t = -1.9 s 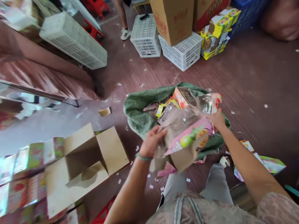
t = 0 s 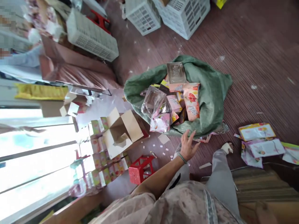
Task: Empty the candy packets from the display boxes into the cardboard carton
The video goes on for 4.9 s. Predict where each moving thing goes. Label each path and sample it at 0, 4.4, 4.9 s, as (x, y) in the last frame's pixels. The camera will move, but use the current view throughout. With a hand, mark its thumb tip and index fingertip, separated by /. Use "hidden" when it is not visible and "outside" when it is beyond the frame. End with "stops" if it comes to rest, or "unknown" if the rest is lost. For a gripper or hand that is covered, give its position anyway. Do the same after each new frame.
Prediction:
green and pink display box: (291, 153) hidden (157, 109)

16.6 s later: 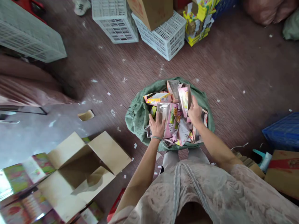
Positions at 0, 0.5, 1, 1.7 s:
white and lilac display box: (171, 119) (169, 115) (169, 113) (178, 115)
left hand: (165, 119)/(157, 112) (148, 113)/(157, 116) (164, 112)/(157, 105) (182, 118)/(171, 113)
right hand: (191, 104)/(191, 95) (161, 127)/(159, 119) (189, 116)/(193, 110) (190, 119)/(191, 115)

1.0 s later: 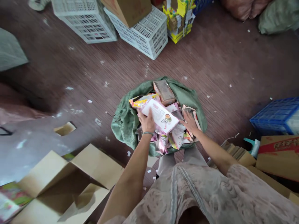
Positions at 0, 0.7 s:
white and lilac display box: (160, 116) (170, 116)
left hand: (154, 116)/(146, 109) (175, 119)/(163, 115)

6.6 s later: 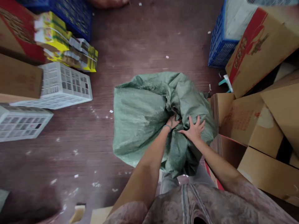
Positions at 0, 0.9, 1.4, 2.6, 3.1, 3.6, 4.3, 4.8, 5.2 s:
green woven sack: (164, 121) (156, 108) (161, 112) (156, 119) (156, 116) (159, 110) (161, 105) (161, 106) (161, 111)
right hand: (180, 130)/(191, 117) (173, 121)/(176, 118) (176, 123)/(180, 121) (166, 103)/(168, 99) (169, 101)/(169, 101) unknown

